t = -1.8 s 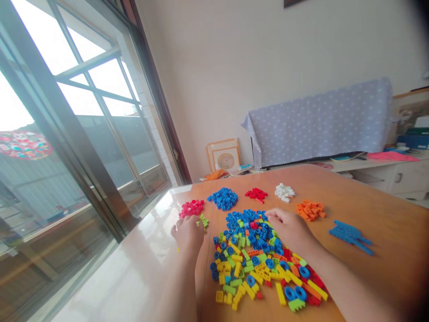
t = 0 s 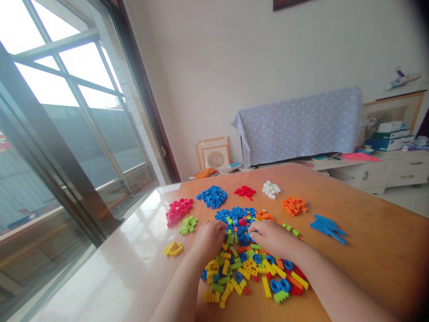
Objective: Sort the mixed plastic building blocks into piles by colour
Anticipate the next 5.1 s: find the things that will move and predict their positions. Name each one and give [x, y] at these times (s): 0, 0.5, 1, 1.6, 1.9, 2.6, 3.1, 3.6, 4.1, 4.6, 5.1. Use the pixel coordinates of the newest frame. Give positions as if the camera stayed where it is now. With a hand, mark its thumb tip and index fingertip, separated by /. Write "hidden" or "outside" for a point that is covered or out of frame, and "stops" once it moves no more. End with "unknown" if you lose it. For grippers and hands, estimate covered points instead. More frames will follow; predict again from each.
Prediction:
small blue block: hidden hidden hidden [239, 222] [212, 202] [209, 194] hidden hidden hidden hidden hidden
left hand: [223, 231]/[228, 231] [231, 233]/[237, 230] [238, 238]/[244, 233] [240, 228]/[240, 223] [217, 203]/[213, 200] [210, 186]/[207, 187] [214, 194]/[211, 194] [227, 224]/[225, 221] [225, 232]/[225, 226] [229, 235]/[232, 228] [218, 235]/[224, 229]
right hand: [253, 234]/[253, 238] [258, 227]/[254, 230] [257, 234]/[257, 237] [247, 220]/[247, 225] [251, 214]/[252, 222] [255, 207]/[256, 217] [258, 206]/[258, 215] [256, 209]/[257, 220] [270, 218]/[270, 222] [271, 220]/[271, 225] [270, 253]/[269, 241]

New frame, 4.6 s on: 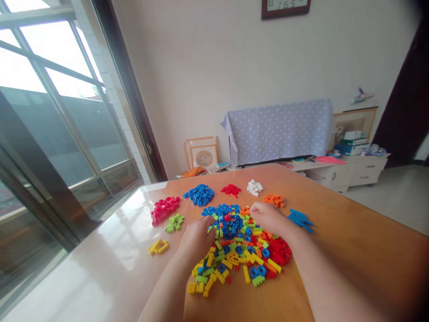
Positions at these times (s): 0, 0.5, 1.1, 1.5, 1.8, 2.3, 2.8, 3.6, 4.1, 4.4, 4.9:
left hand: [214, 230]/[218, 224] [204, 231]/[210, 225] [203, 233]/[208, 227] [205, 233]/[209, 228] [206, 233]/[209, 229] [210, 236]/[213, 233] [209, 234]/[214, 232] [211, 233]/[214, 233] stops
right hand: [253, 215]/[253, 219] [251, 245]/[250, 234] [245, 237]/[243, 233] [248, 218]/[245, 218] [253, 224]/[251, 225] [255, 220]/[253, 220] [254, 218]/[247, 214] [252, 223]/[252, 224] [250, 221]/[251, 222] [249, 216]/[250, 217] [277, 194]/[281, 194]

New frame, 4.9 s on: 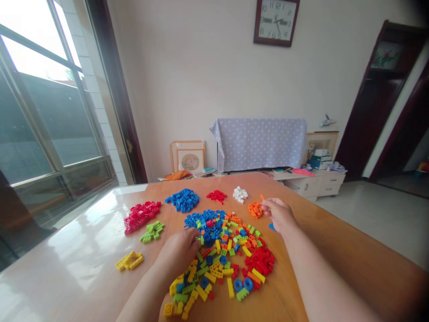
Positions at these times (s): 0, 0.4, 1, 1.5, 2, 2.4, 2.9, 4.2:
left hand: [198, 241]/[199, 243] [198, 240]/[197, 244] [199, 239]/[199, 243] [200, 240]/[200, 244] [200, 242]/[201, 243] [201, 243]/[202, 240] [203, 247]/[208, 242] [196, 248]/[202, 245]
right hand: [263, 202]/[266, 202] [262, 203]/[267, 202] [264, 203]/[267, 202] [264, 202]/[264, 200] [246, 227]/[246, 231] [247, 225]/[245, 225] [235, 224]/[228, 217] [231, 237]/[226, 233]

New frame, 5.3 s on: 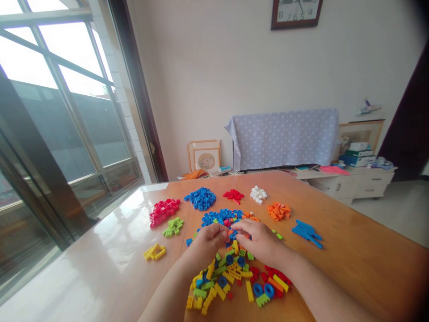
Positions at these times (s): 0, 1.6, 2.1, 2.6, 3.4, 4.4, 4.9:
lime green block: hidden hidden hidden hidden hidden [192, 226] [181, 223]
left hand: [230, 233]/[229, 241] [226, 226]/[222, 230] [223, 225]/[221, 231] [209, 236]/[212, 237] [213, 249]/[217, 243] [193, 233]/[194, 225] [182, 227]/[185, 224]

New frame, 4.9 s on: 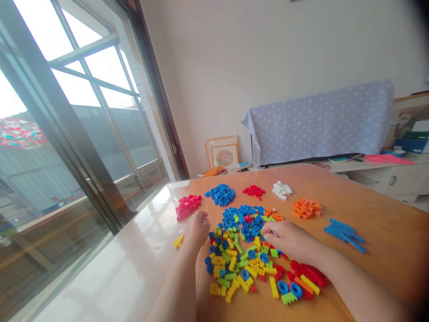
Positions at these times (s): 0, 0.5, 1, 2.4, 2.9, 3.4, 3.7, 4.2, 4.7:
lime green block: [203, 217] [194, 214] [197, 216] hidden hidden hidden hidden hidden hidden
left hand: [204, 220]/[207, 217] [204, 219]/[206, 218] [182, 215]/[182, 210] [180, 248]/[181, 244] [201, 240]/[203, 235] [231, 232]/[234, 223] [226, 234]/[232, 228] [232, 248]/[237, 241] [231, 241]/[235, 243]

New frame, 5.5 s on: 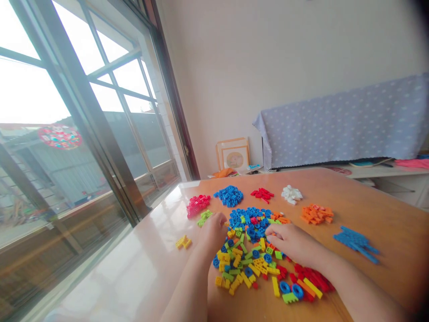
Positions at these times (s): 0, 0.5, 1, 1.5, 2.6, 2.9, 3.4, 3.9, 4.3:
yellow block: [227, 224] [203, 233] [181, 240] stops
small red block: hidden hidden hidden hidden hidden hidden [252, 249] [250, 227] [249, 226]
left hand: [220, 228]/[225, 225] [184, 226]/[186, 221] [175, 241]/[178, 237] [188, 243]/[187, 234] [220, 241]/[224, 235] [247, 252]/[254, 249] [253, 256]/[261, 254] [251, 233]/[249, 230] [250, 232]/[248, 229]
right hand: [271, 237]/[272, 243] [271, 239]/[272, 243] [272, 238]/[273, 244] [271, 239]/[272, 243] [278, 239]/[278, 244] [279, 250]/[274, 251] [277, 235]/[278, 239] [255, 234]/[248, 230] [254, 236]/[250, 228]

